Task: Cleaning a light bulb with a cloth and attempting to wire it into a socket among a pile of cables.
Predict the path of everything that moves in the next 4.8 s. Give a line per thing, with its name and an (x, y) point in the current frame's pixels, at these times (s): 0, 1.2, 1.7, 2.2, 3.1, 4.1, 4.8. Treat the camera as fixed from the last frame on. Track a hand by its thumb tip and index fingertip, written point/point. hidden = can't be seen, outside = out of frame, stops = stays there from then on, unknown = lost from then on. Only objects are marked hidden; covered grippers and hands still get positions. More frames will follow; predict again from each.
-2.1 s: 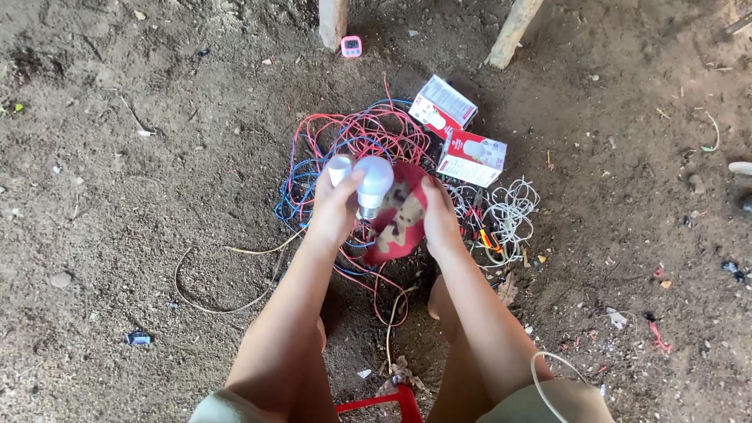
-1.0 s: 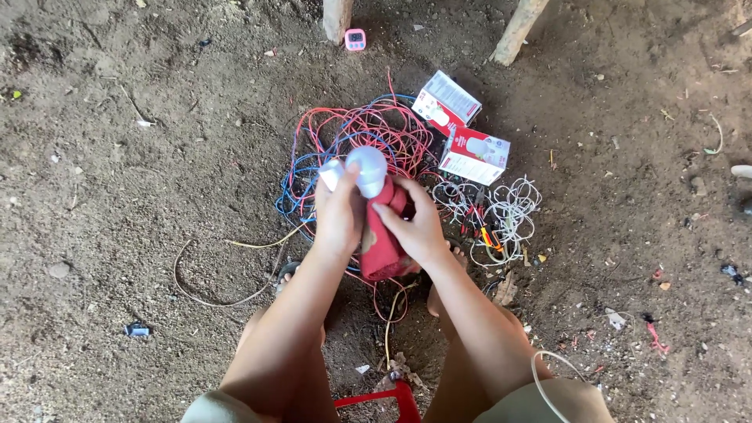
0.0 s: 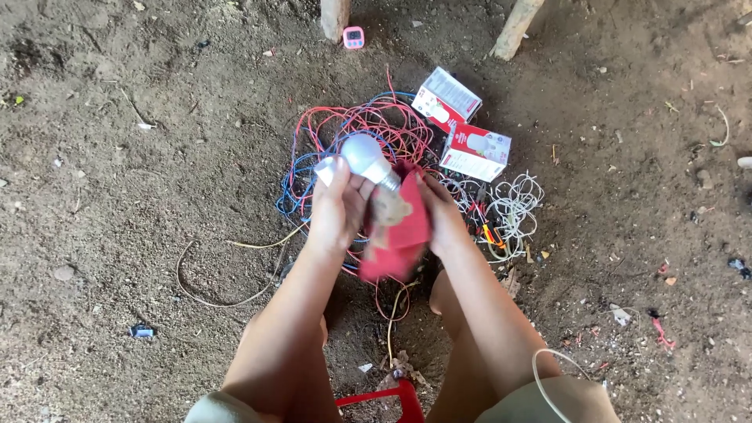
red cloth with teddy bear print: (397, 227) (506, 187) (500, 162) (492, 131) (506, 136) stops
white light bulb: (367, 159) (316, 170) hidden hidden (435, 168) (442, 169) (442, 177)
white bulb socket adapter: (327, 170) (284, 173) hidden hidden (391, 173) (406, 177) (405, 181)
left hand: (340, 160)/(347, 150) (304, 175)/(295, 169) unknown
right hand: (414, 173)/(406, 168) (526, 175)/(533, 173) (506, 158)/(516, 161) (497, 131)/(507, 125) (430, 171)/(445, 154) (443, 161)/(455, 160) (437, 163)/(443, 163)

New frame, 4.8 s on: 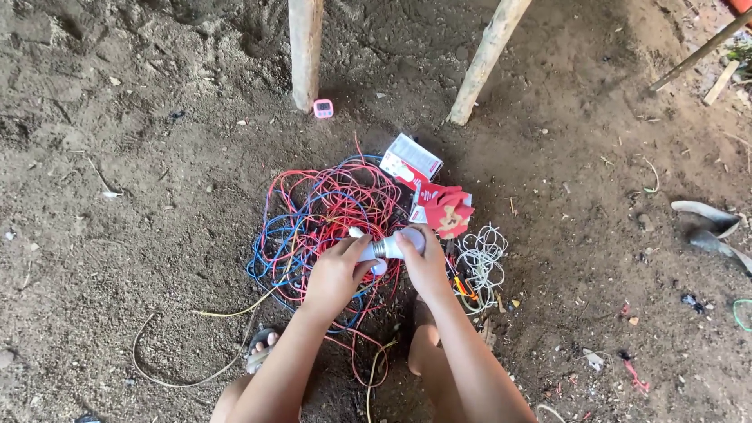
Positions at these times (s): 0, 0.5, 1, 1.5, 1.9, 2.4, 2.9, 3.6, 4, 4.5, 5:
left hand: (375, 261)/(369, 236) (370, 261)/(371, 237) (375, 268)/(374, 233) (356, 237)/(362, 242) (371, 250)/(372, 237) (373, 252)/(363, 230) (370, 247)/(370, 238) (373, 249)/(370, 233) (368, 240)/(373, 248) (377, 261)/(371, 241) (368, 240)/(373, 255)
right hand: (395, 232)/(403, 230) (395, 229)/(402, 236) (403, 227)/(399, 247) (391, 233)/(400, 232) (400, 229)/(406, 233) stops

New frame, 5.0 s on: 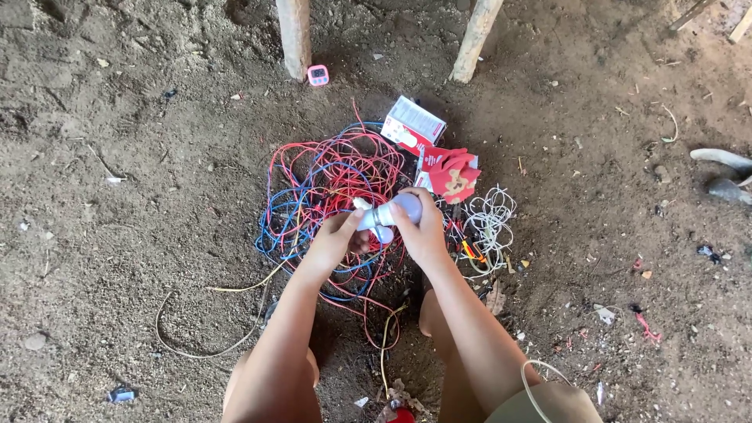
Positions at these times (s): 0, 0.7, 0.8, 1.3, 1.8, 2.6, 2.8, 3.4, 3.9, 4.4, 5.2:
left hand: (361, 208)/(369, 223) (372, 218)/(357, 197) (359, 203)/(363, 217) (367, 220)/(370, 222) (377, 234)/(371, 214) (371, 216)/(373, 223) (375, 225)/(371, 215) (357, 207)/(374, 234) (369, 219)/(371, 229) (377, 230)/(365, 213) (377, 231)/(368, 220)

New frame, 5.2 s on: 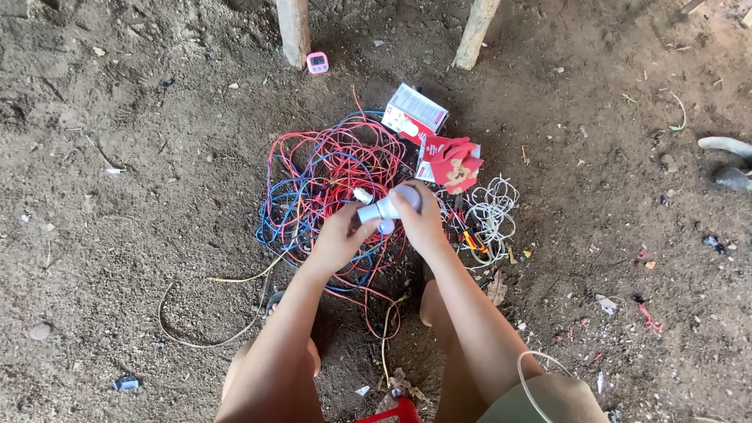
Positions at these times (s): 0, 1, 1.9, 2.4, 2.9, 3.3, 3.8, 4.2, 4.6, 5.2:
white light bulb: (401, 201) (397, 200) (395, 204) (395, 202) (396, 207) (388, 204) (390, 208) (384, 210) (387, 202) (397, 198)
left hand: (377, 221)/(368, 210) (364, 201)/(370, 228) (359, 201)/(372, 228) (373, 210)/(366, 211) (382, 220)/(367, 202) (353, 196)/(365, 213) (360, 203)/(361, 217) (364, 204)/(358, 212) (351, 200)/(352, 207) (356, 204)/(356, 212)
right hand: (391, 193)/(395, 190) (384, 199)/(394, 185) (379, 197)/(390, 194) (382, 193)/(390, 193) (390, 187)/(391, 199) (372, 200)/(384, 194) (380, 195)/(384, 202) (371, 195)/(378, 200) (376, 205)/(387, 185) (387, 203)/(398, 177)

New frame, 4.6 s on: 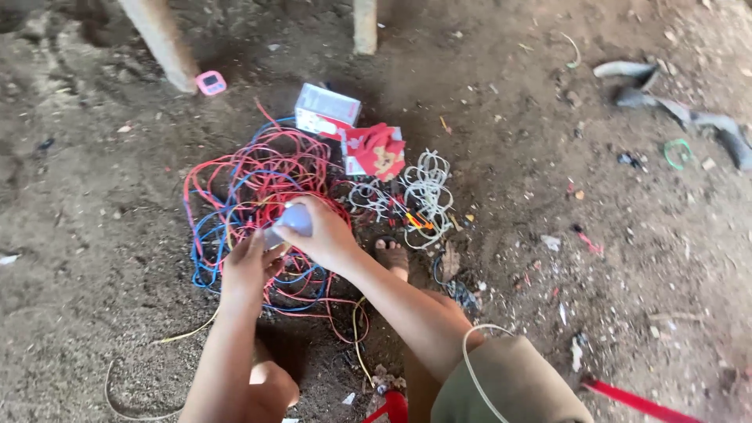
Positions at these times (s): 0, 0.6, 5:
white light bulb: (294, 222) (310, 214) (401, 205)
white bulb socket adapter: (270, 239) (266, 239) (392, 194)
right hand: (281, 229)/(290, 204) (289, 226)/(299, 193) (399, 239)/(404, 231)

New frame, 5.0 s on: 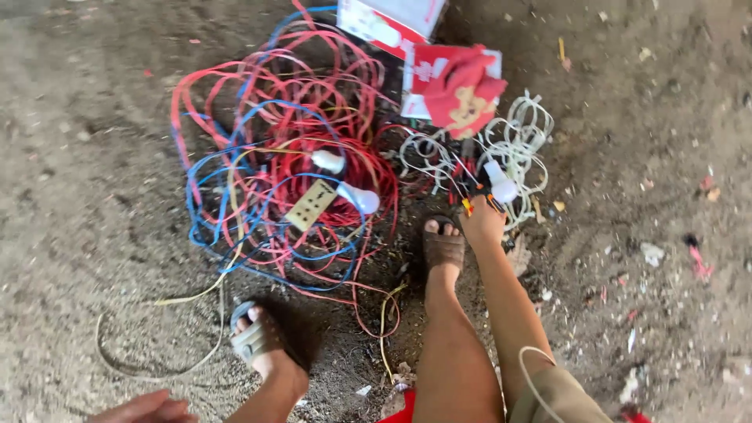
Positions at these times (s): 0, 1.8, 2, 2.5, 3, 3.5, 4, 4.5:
white light bulb with attached socket: (358, 197) (367, 178) (366, 156) (320, 237) (338, 229) (333, 233) (335, 246) (339, 244)
right hand: (466, 217)/(475, 206) (369, 208)/(374, 183) (365, 197)/(378, 162) (329, 329)/(328, 254) (322, 310)/(340, 269) (308, 324)/(332, 262) (312, 355)/(324, 281) (302, 357)/(331, 286)

